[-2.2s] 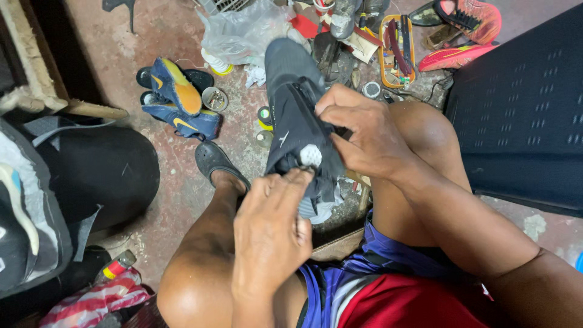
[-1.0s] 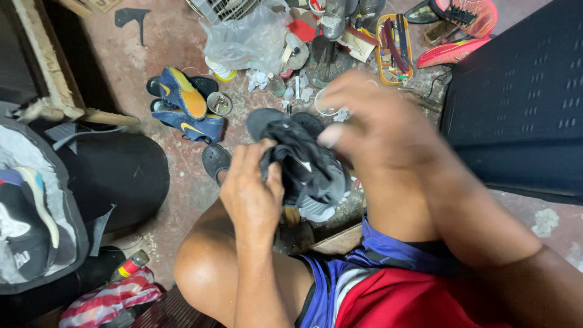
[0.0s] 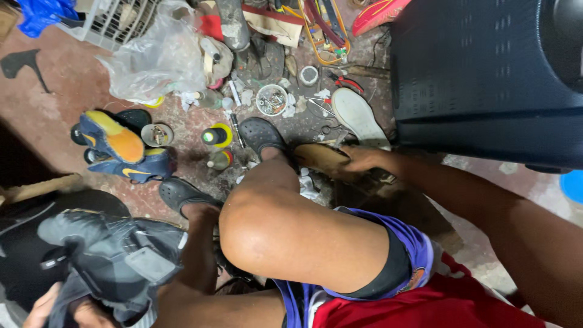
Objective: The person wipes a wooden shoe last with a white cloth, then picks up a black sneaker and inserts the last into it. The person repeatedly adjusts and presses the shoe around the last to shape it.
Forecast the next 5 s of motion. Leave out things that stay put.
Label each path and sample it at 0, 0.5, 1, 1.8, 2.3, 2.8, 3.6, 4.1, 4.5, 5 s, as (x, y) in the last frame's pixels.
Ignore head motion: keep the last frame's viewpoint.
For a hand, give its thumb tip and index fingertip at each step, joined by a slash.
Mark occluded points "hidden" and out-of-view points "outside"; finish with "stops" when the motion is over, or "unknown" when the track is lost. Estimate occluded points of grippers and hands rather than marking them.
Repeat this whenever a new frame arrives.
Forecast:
black high-top sneaker upper: (114, 257) (112, 251) (101, 275) (47, 308) outside (98, 318) (171, 240) (174, 231) (174, 247) (171, 296)
wooden shoe last: (326, 160) (321, 151) outside outside outside outside (264, 298) (262, 311) (266, 310) outside
left hand: (70, 255)/(53, 262) (82, 273)/(68, 285) (111, 277)/(84, 292) (169, 292)/(142, 295) outside outside/(66, 303) (206, 305)/(198, 316) (211, 281)/(218, 279) (227, 306)/(211, 299) outside
right hand: (337, 174)/(339, 147) (340, 173)/(334, 132) outside/(323, 232) outside/(235, 260) outside/(222, 261) (289, 323)/(243, 260) (277, 262)/(248, 248) (269, 268)/(240, 255) (271, 250)/(243, 256) (284, 282)/(248, 266)

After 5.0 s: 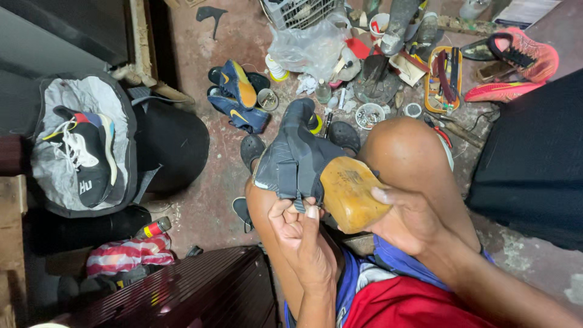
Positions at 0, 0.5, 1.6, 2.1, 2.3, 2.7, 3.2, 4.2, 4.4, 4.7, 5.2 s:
black high-top sneaker upper: (293, 155) (274, 159) (242, 194) (257, 201) (251, 206) (263, 192) (289, 197) (292, 185) (289, 182) (295, 181) (292, 173)
wooden shoe last: (353, 192) (343, 186) (332, 213) (331, 232) (327, 232) (348, 193) (376, 215) (357, 203) (350, 198) (353, 192) (349, 176)
left hand: (313, 208)/(292, 200) (322, 215)/(310, 218) (271, 224)/(266, 219) (288, 241)/(277, 234) (284, 244)/(276, 238) (204, 258)/(179, 242) (204, 197)/(241, 154) (255, 174)/(289, 155) (249, 169)/(281, 152) (251, 163)/(291, 145) (358, 230)/(331, 223)
right hand: (379, 184)/(345, 175) (359, 169)/(339, 159) (346, 256)/(336, 244) (352, 264)/(338, 233) (344, 262)/(327, 231) (337, 205)/(330, 178) (370, 217)/(366, 191) (346, 200)/(351, 179) (335, 187)/(341, 165) (346, 173)/(342, 139) (339, 151)/(335, 132)

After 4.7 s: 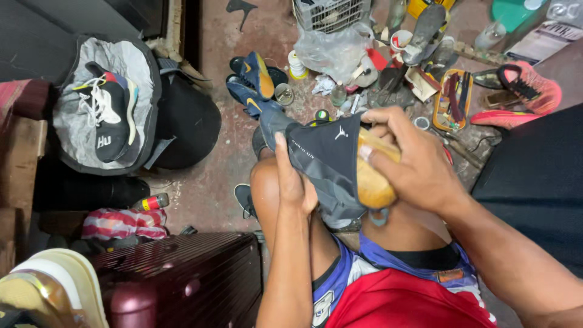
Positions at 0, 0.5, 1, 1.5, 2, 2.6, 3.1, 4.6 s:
black high-top sneaker upper: (319, 157) (319, 147) (308, 146) (306, 145) (307, 148) (318, 161) (303, 159) (316, 155)
wooden shoe last: (375, 171) (372, 159) (352, 168) (341, 163) (328, 179) (349, 186) (311, 202) (353, 181)
left hand: (277, 136)/(317, 126) (375, 208)/(351, 197) (372, 209)/(357, 214) (365, 204)/(357, 215) (344, 207)/(324, 222) (356, 230)/(341, 235) (304, 249)/(308, 261) (363, 218)/(348, 234)
right hand: (372, 152)/(373, 120) (366, 133)/(365, 115) (351, 143)/(348, 125) (333, 144)/(333, 136) (345, 205)/(333, 166) (366, 217)/(355, 173) (316, 250)/(330, 225) (358, 183)/(354, 176)

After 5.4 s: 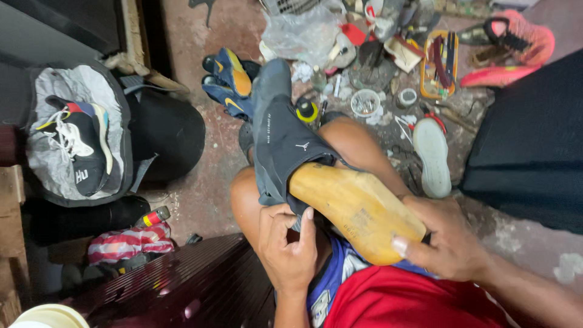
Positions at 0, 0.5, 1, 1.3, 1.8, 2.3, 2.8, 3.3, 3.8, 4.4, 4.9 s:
black high-top sneaker upper: (281, 141) (274, 157) (277, 178) (280, 193) (287, 206) (289, 208) (284, 199) (280, 193) (282, 197) (272, 191) (269, 182)
wooden shoe last: (355, 211) (331, 193) (322, 190) (321, 209) (323, 231) (326, 226) (313, 211) (307, 210) (310, 237) (281, 236) (286, 222)
left hand: (308, 212)/(297, 224) (329, 233)/(324, 234) (341, 229)/(314, 241) (329, 246)/(300, 258) (323, 242)/(290, 262) (336, 239)/(321, 254) (316, 221)/(277, 235) (304, 213)/(287, 235) (300, 227)/(272, 240) (232, 212)/(238, 225) (231, 199)/(242, 217)
right hand: (395, 244)/(397, 227) (343, 200)/(345, 183) (346, 224)/(321, 162) (344, 242)/(318, 193) (336, 260)/(314, 207) (336, 242)/(324, 197) (325, 233)/(323, 189) (321, 217)/(326, 196) (326, 222)/(322, 201) (306, 226)/(317, 217) (296, 213)/(311, 197)

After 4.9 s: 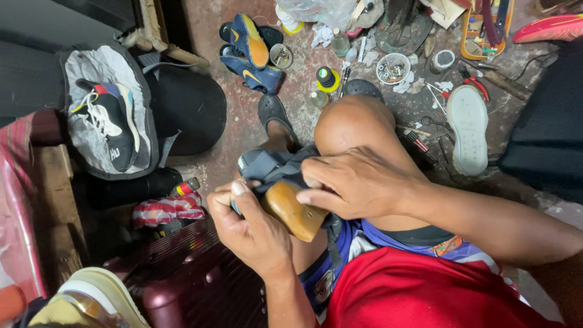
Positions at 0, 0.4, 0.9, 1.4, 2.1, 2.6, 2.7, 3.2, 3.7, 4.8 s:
black high-top sneaker upper: (278, 169) (281, 162) (282, 172) (282, 168) (287, 170) (289, 161) (290, 161) (289, 162) (289, 160) (276, 177)
wooden shoe last: (293, 210) (298, 206) (293, 220) (299, 215) (301, 218) (297, 204) (299, 207) (296, 209) (287, 201) (319, 209)
left hand: (238, 187)/(249, 203) (257, 183)/(254, 196) (243, 194)/(247, 200) (260, 198)/(243, 193) (249, 188)/(250, 174) (251, 186)/(253, 177) (250, 185)/(253, 175) (245, 184)/(246, 171) (248, 185)/(244, 173) (283, 192)/(280, 185)
right hand: (305, 199)/(323, 183) (311, 193)/(320, 179) (309, 199)/(321, 190) (310, 200)/(320, 186) (309, 200)/(324, 193) (302, 209)/(318, 185) (297, 206)/(311, 183) (306, 204)/(314, 188) (308, 208)/(320, 198) (315, 237)/(335, 199)

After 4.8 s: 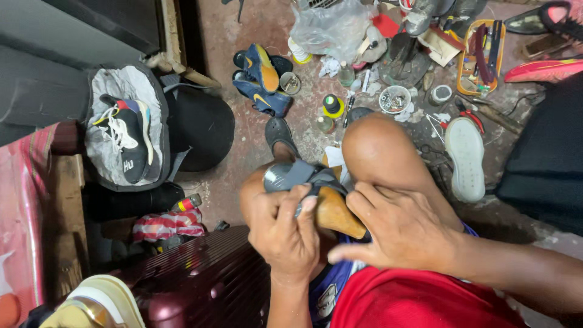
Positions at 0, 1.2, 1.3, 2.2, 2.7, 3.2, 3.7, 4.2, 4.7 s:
black high-top sneaker upper: (299, 180) (312, 180) (316, 178) (357, 205) (376, 197) (339, 134) (316, 150) (308, 155) (303, 163)
wooden shoe last: (339, 212) (333, 204) (333, 192) (313, 223) (323, 224) (327, 222) (329, 219) (344, 216) (345, 221)
left hand: (307, 193)/(304, 187) (303, 175)/(293, 195) (294, 169)/(289, 191) (301, 254)/(295, 268) (323, 252)/(298, 176) (320, 219)/(318, 187) (301, 198)/(301, 183) (330, 196)/(307, 192) (333, 210)/(317, 207)
right hand: (334, 240)/(353, 205) (341, 228)/(353, 186) (347, 228)/(359, 183) (303, 171)/(286, 163) (298, 179)/(278, 172) (318, 238)/(298, 222) (323, 265)/(330, 197) (340, 219)/(349, 184) (329, 210)/(338, 185)

